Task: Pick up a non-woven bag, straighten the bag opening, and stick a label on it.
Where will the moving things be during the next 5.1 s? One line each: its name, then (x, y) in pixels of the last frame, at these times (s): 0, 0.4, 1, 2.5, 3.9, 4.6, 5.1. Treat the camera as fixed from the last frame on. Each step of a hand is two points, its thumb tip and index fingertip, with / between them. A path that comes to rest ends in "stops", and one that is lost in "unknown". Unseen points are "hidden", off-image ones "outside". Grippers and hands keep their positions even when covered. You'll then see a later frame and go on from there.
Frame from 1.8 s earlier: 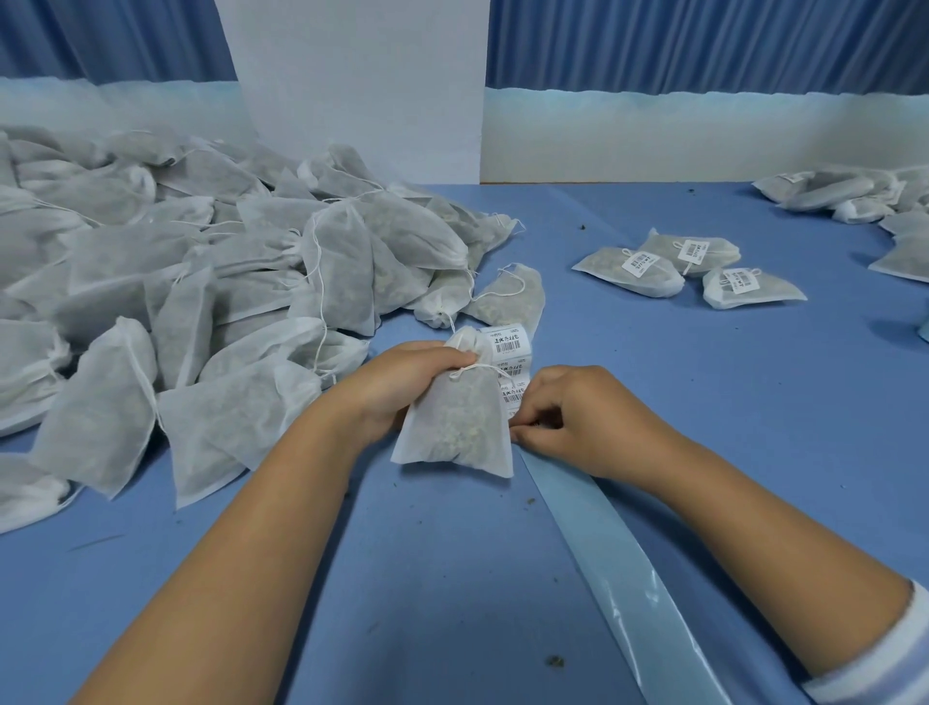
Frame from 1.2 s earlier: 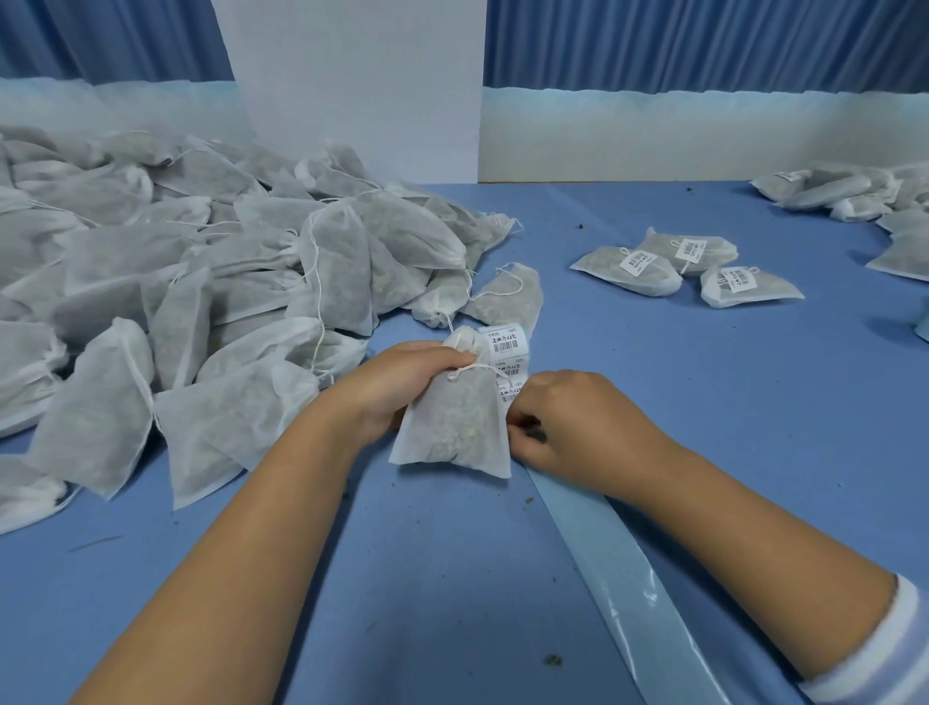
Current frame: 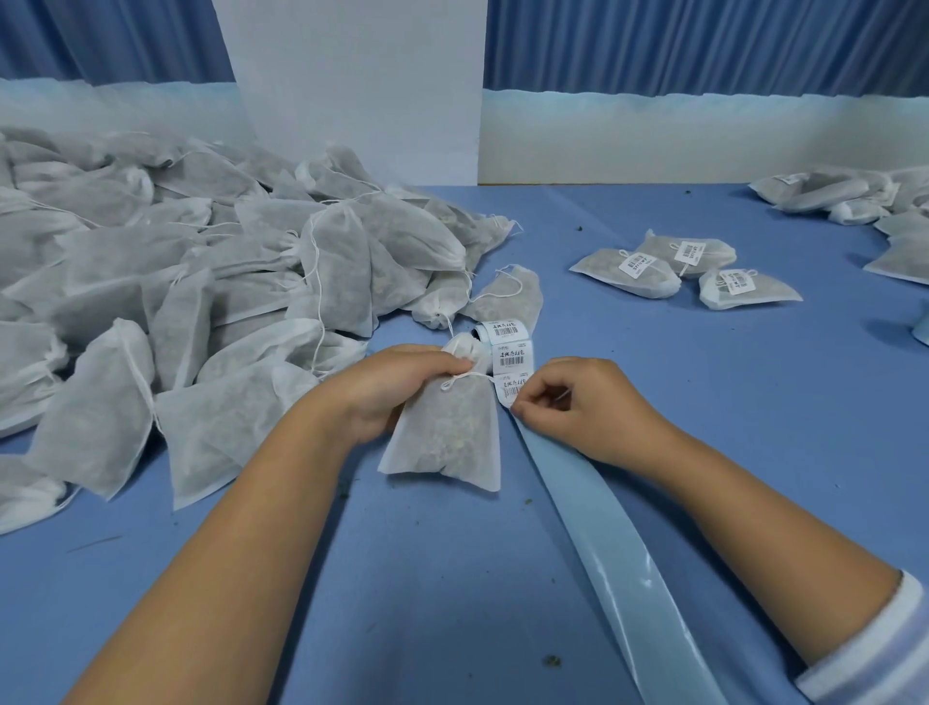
white non-woven drawstring bag: (447, 424) (466, 445) (455, 442) (439, 409) (486, 345) (495, 349) (509, 349)
label roll with blue backing strip: (507, 350) (503, 345) (503, 343) (540, 423) stops
white barcode label: (511, 390) hidden hidden (533, 359) (537, 279) (555, 290) (544, 286)
left hand: (468, 367)/(479, 380) (493, 393)/(503, 402) (487, 395)/(504, 405) (471, 357)/(475, 364) (471, 303)/(481, 302) (496, 350)/(494, 352) (514, 348)/(506, 330)
right hand: (516, 408)/(521, 413) (518, 397)/(520, 406) (511, 402)/(511, 389) (556, 346)/(543, 351) (523, 344)/(535, 296) (536, 336)/(552, 302) (543, 336)/(545, 303)

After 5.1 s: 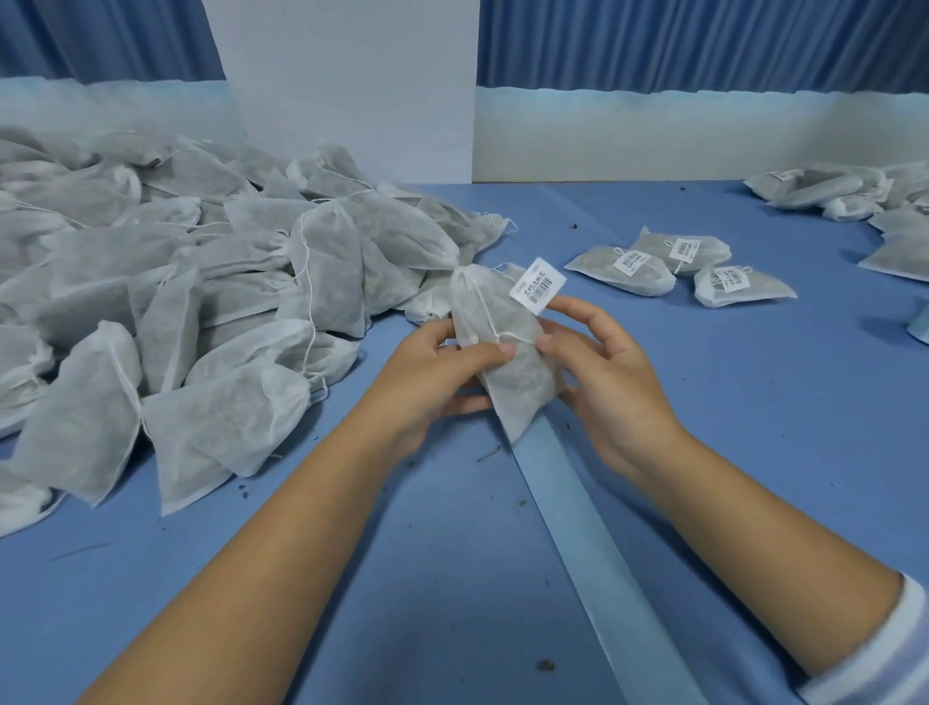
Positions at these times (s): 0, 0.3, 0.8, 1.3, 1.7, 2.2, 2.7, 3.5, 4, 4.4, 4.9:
white non-woven drawstring bag: (502, 349) (491, 345) (482, 344) (483, 346) (484, 346) (491, 354) (507, 354) (504, 369) (485, 344) (484, 341) (752, 289)
white barcode label: (537, 285) (553, 271) (541, 308) (542, 325) (542, 326) (517, 322) (516, 325) (515, 343) (481, 313) (478, 308) (747, 273)
left hand: (508, 348)/(499, 329) (510, 339)/(504, 332) (500, 341)/(485, 335) (498, 352)/(488, 347) (504, 356)/(489, 345) (519, 359)/(495, 342) (516, 332)/(507, 337) (495, 329)/(512, 338) (474, 323)/(489, 336) (427, 317)/(452, 343) (436, 338)/(443, 334)
right hand: (537, 336)/(539, 302) (517, 344)/(550, 281) (551, 315)/(549, 318) (549, 321)/(555, 307) (546, 318)/(546, 302) (534, 327)/(528, 321) (529, 336)/(523, 329) (524, 337)/(511, 343) (517, 354)/(542, 349) (518, 356)/(524, 351) (540, 346)/(524, 321)

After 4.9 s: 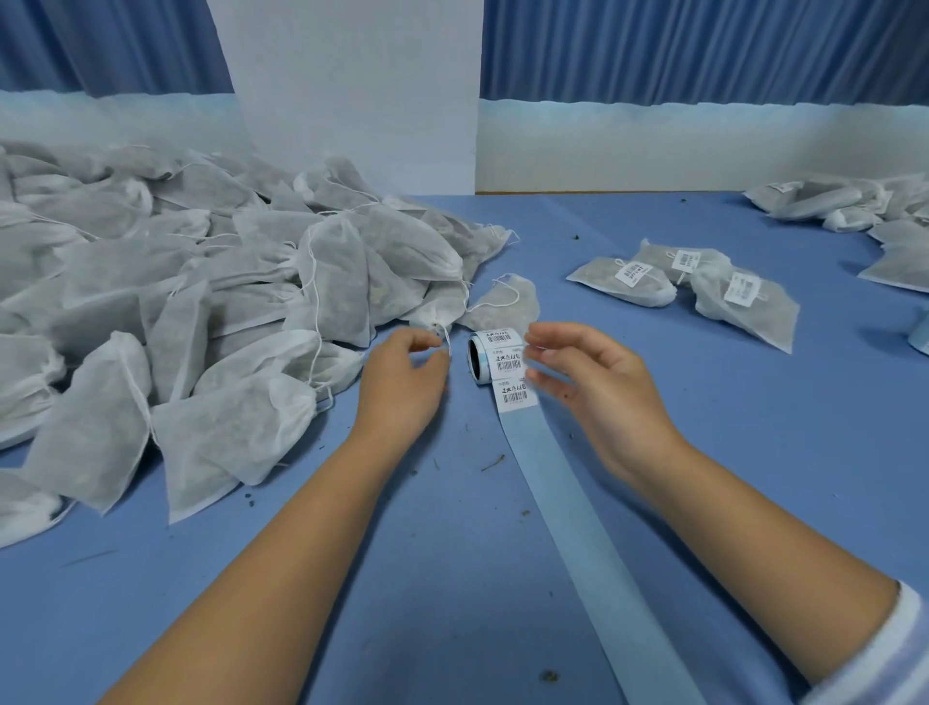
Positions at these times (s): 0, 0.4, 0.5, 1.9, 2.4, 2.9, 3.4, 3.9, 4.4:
white non-woven drawstring bag: (437, 308) (438, 308) (440, 311) (454, 403) (451, 417) (431, 414) (440, 415) (451, 419) (448, 428)
left hand: (440, 349)/(446, 344) (455, 377)/(449, 392) (452, 364)/(446, 398) (497, 361)/(525, 371) (503, 386)/(510, 396) (479, 371)/(485, 401) (486, 366)/(502, 389) (499, 365)/(511, 379) (503, 358)/(508, 361)
right hand: (542, 356)/(527, 332) (529, 370)/(511, 365) (527, 371)/(507, 367) (518, 352)/(509, 358) (520, 366)/(514, 368) (548, 347)/(537, 335) (502, 389)/(497, 378) (515, 380)/(516, 383) (514, 378)/(530, 370)

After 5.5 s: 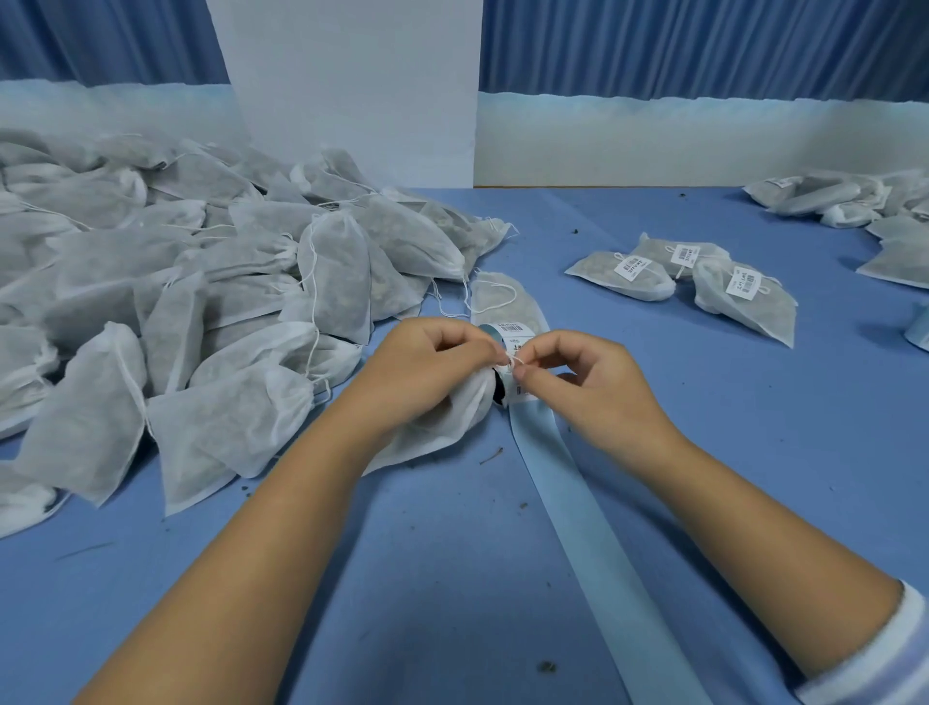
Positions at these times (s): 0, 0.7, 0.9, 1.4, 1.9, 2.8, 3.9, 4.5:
white non-woven drawstring bag: (440, 422) (444, 417) (444, 416) (445, 415) (441, 424) (437, 440) (434, 447) (426, 445)
left hand: (507, 349)/(513, 362) (500, 352)/(513, 374) (499, 352)/(508, 371) (496, 355)/(500, 375) (495, 354)/(509, 372) (512, 387)/(494, 404) (509, 394)/(491, 408) (504, 393)/(494, 405)
right hand: (514, 369)/(513, 370) (517, 368)/(508, 361) (516, 368)/(508, 359) (503, 375)/(505, 362) (517, 357)/(512, 360) (546, 330)/(542, 337) (522, 348)/(522, 329) (523, 346)/(516, 358)

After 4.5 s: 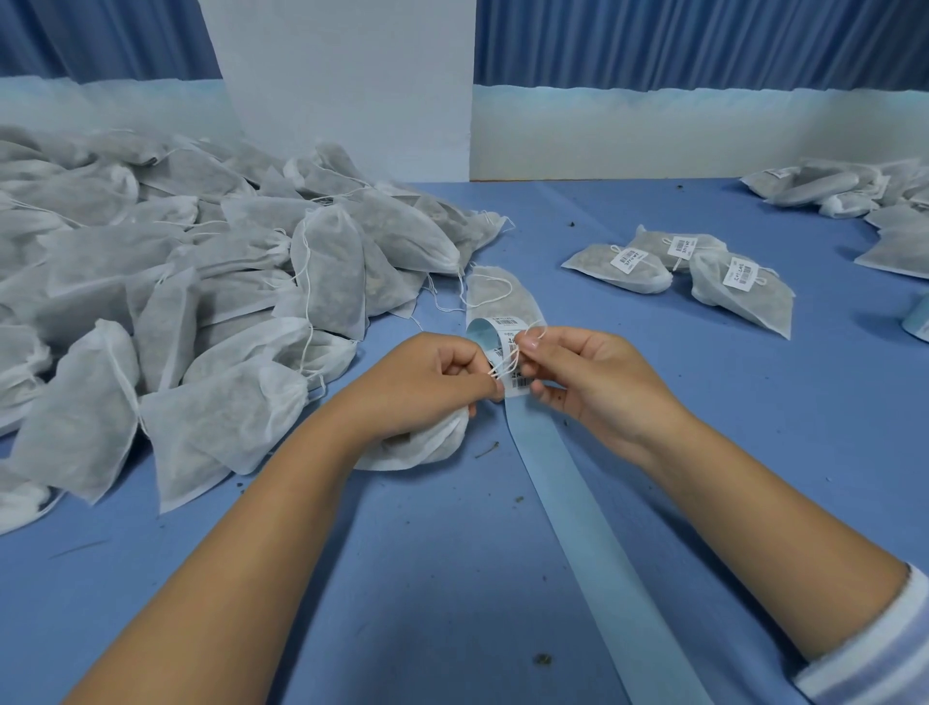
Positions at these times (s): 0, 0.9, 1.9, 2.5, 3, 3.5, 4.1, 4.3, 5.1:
white non-woven drawstring bag: (421, 439) (406, 442) (486, 401) (474, 395) (461, 399) (464, 410) stops
left hand: (499, 387)/(489, 399) (500, 389)/(495, 382) (469, 309)/(471, 342) (488, 343)/(463, 347) (482, 349)/(474, 351) (479, 361)/(483, 368) (471, 366)/(478, 373) stops
right hand: (518, 340)/(511, 352) (538, 322)/(529, 332) (491, 375)/(485, 358) (514, 359)/(481, 354) (520, 409)/(504, 390) (513, 419)/(502, 397) (510, 416)/(503, 402) (515, 414)/(505, 402) (505, 404)/(505, 398)

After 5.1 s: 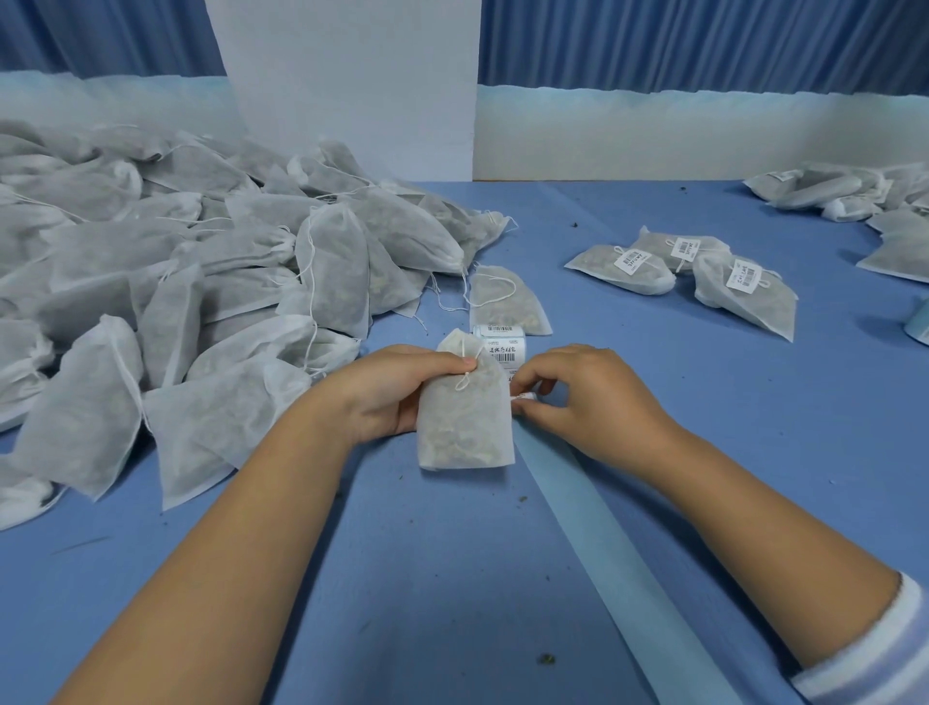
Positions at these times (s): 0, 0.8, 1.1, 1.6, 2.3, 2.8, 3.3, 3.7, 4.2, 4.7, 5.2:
white non-woven drawstring bag: (464, 408) (467, 406) (468, 408) (468, 408) (443, 386) (446, 392) (444, 395) (435, 387) (442, 394) (445, 400) (437, 393)
left hand: (475, 369)/(482, 374) (478, 367)/(485, 372) (480, 368)/(487, 373) (482, 367)/(487, 374) (467, 349)/(495, 365) (476, 358)/(496, 374) (468, 363)/(490, 373) (468, 354)/(489, 356) (468, 363)/(493, 366) (472, 369)/(475, 381) (468, 363)/(480, 380)
right hand: (509, 403)/(508, 398) (530, 393)/(524, 392) (534, 400)/(536, 398) (536, 391)/(535, 389) (524, 395)/(519, 380) (508, 389)/(510, 388) (508, 404)/(502, 383) (512, 383)/(498, 373) (510, 395)/(504, 388) (512, 396)/(509, 393) (512, 396)/(513, 390)

